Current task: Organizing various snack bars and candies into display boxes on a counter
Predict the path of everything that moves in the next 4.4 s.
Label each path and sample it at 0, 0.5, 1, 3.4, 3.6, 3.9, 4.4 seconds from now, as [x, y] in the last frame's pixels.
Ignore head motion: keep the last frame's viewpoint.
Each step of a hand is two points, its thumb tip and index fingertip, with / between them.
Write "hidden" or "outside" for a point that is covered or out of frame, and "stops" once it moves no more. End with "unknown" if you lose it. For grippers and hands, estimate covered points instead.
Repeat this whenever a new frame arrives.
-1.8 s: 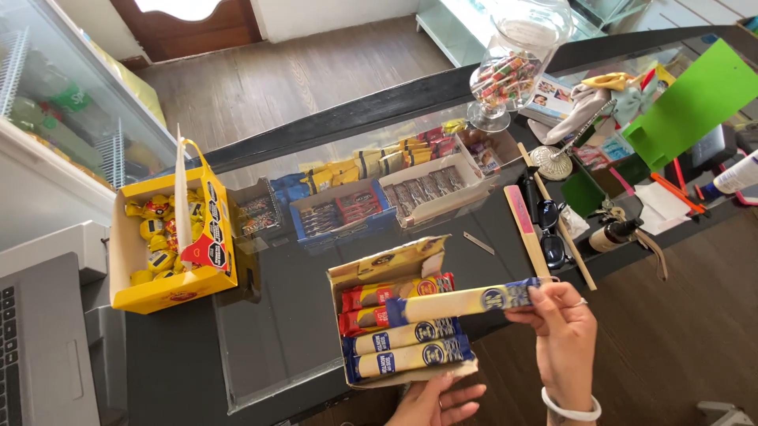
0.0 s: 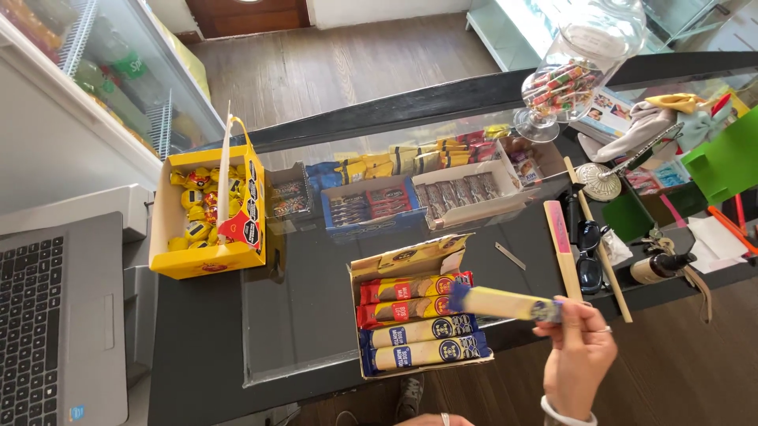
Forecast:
blue and cream snack bar: [507, 305] [422, 330] [417, 333] [376, 308] [377, 307] [383, 280] [385, 257]
cardboard box of red and blue snack bars: [417, 315] [417, 315] [417, 315] [383, 312] [385, 313] [387, 286] [389, 266]
right hand: [567, 304]/[560, 305] [476, 316]/[478, 316] [487, 284]/[490, 271] unknown

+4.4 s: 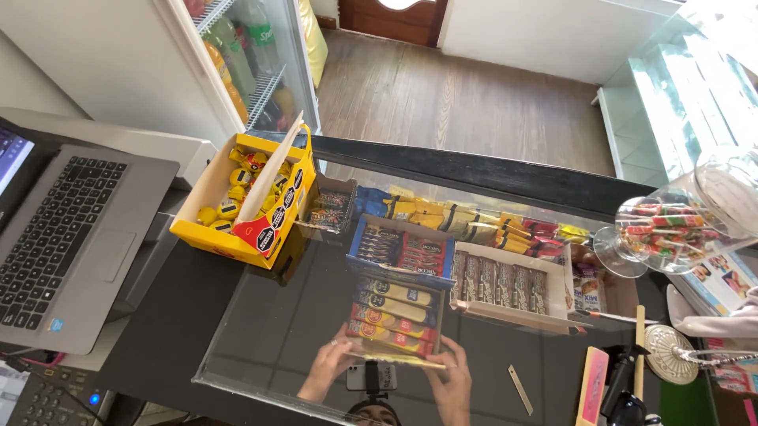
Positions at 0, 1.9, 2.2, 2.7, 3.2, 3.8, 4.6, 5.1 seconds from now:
left hand: [351, 341]/[365, 346] [357, 284]/[345, 252] [342, 333]/[342, 314] [349, 351]/[343, 360] [341, 348]/[344, 352] [347, 332]/[352, 325] [348, 360]/[342, 317] [167, 344]/[185, 347]
right hand: [425, 362]/[425, 358] [428, 369]/[433, 394] [415, 373]/[431, 383] [422, 376]/[431, 382] [415, 364]/[426, 369] [424, 363]/[431, 348] [410, 370]/[454, 350] unknown

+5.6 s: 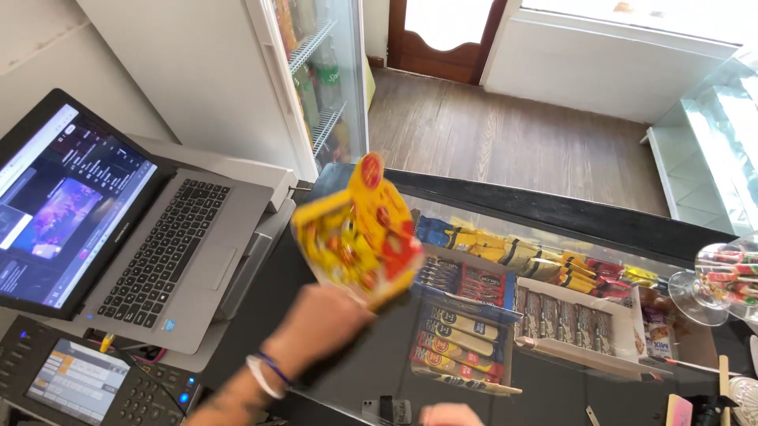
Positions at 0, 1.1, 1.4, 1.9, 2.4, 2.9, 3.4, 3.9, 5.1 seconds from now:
yellow Bon o Bon candy box: [353, 251] [417, 341] [415, 328] stops
yellow and red Bon o Bon header card: [384, 219] [423, 258] [440, 251] [435, 245] [437, 240] [434, 264] [439, 277] [444, 281] [434, 307]
left hand: [369, 318]/[353, 317] [379, 259]/[367, 241] [385, 240]/[373, 245] [375, 224]/[371, 231] [387, 234]/[377, 212] [380, 250]/[381, 251] [385, 286]/[391, 271] [377, 286]/[380, 248] [388, 286]/[388, 251]
right hand: [424, 421]/outside [470, 374]/[488, 339] [471, 312]/[491, 284] [463, 289]/[502, 266] [470, 279]/[499, 259] [479, 289]/[488, 272] [494, 298]/[495, 283] [517, 300]/[517, 282] [499, 331]/[505, 321]

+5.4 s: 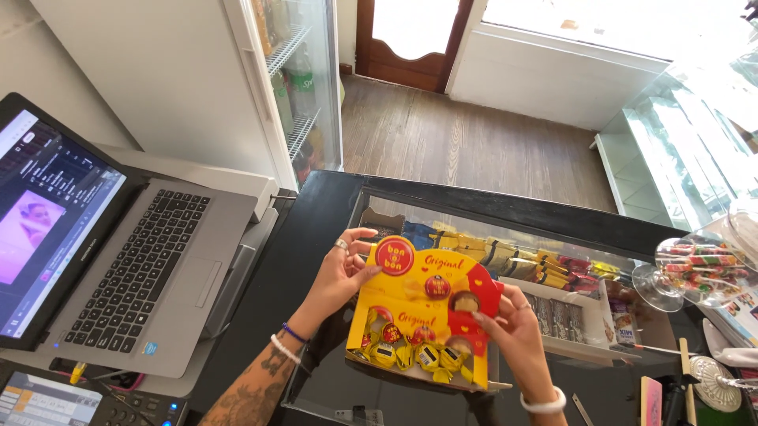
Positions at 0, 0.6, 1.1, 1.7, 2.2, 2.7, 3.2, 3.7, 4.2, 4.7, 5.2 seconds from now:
yellow and red Bon o Bon header card: [429, 289] [425, 257] [427, 259] [431, 273] [434, 271] [433, 261] [431, 256] [435, 259] [435, 267] [436, 264] [438, 258]
red cardboard scrap: hidden hidden hidden hidden hidden [472, 323] [545, 335] [595, 330] stops
left hand: [382, 267]/[377, 241] [381, 249]/[370, 239] [379, 254]/[366, 243] [383, 291]/[382, 279] [384, 288]/[387, 279] [427, 299]/[425, 302] [420, 294]/[427, 298] [432, 306]/[438, 292] [425, 285]/[424, 264] [408, 278]/[410, 259] [391, 255]/[383, 252]
right hand: [476, 315]/[485, 298] [464, 280]/[460, 270] [472, 284]/[477, 274] [490, 300]/[476, 286] [482, 306]/[487, 292] [456, 328]/[450, 330] [543, 331]/[530, 346] [481, 328]/[488, 284] [484, 302]/[486, 282] [471, 309]/[475, 278] [478, 286]/[484, 269]

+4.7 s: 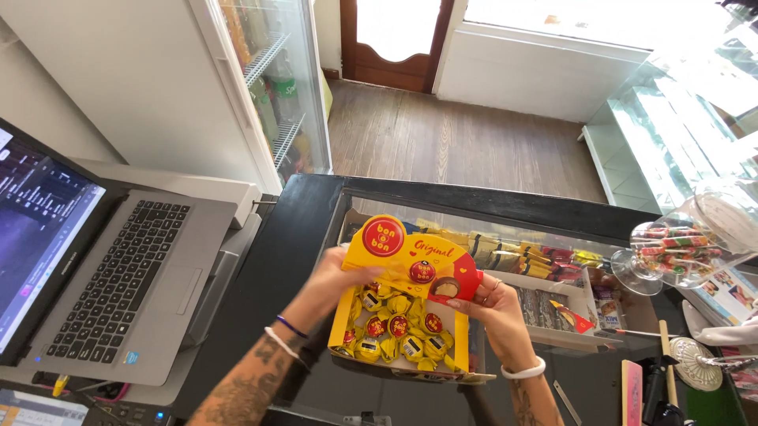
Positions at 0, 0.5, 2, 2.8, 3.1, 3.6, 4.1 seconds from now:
yellow Bon o Bon candy box: [400, 325] [400, 325] [399, 309] [402, 311] stops
yellow and red Bon o Bon header card: [412, 260] [417, 254] [419, 250] [421, 254] [422, 252] [423, 249] [422, 258]
left hand: [383, 275]/[387, 256] [369, 253]/[362, 252] [368, 242]/[366, 240] [374, 252]/[380, 248] [375, 253]/[375, 253] [380, 256]/[379, 262] [381, 267]/[383, 271]
right hand: [449, 303]/[453, 272] [458, 280]/[464, 263] [467, 274]/[462, 265] [457, 292]/[477, 286] [453, 294]/[470, 275] [457, 277]/[462, 283] [457, 290]/[459, 288]

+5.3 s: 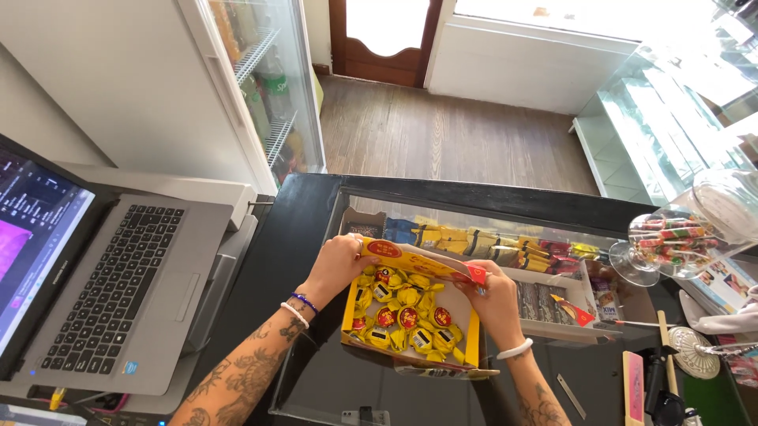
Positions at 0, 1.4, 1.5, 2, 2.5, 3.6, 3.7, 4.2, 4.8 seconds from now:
left hand: [378, 259]/[360, 260] [378, 259]/[362, 255] [378, 258]/[362, 254] [393, 257]/[388, 237] [397, 252]/[384, 246] [362, 258]/[350, 240] [358, 251]/[345, 213] [399, 344]/[397, 321] [400, 336]/[397, 297]
right hand: [456, 283]/[459, 275] [465, 277]/[462, 264] [466, 266]/[462, 264] [466, 266]/[461, 263] [467, 258]/[473, 269] [468, 298]/[471, 271] [468, 299]/[473, 274] [442, 321]/[439, 310] [451, 316]/[431, 315]

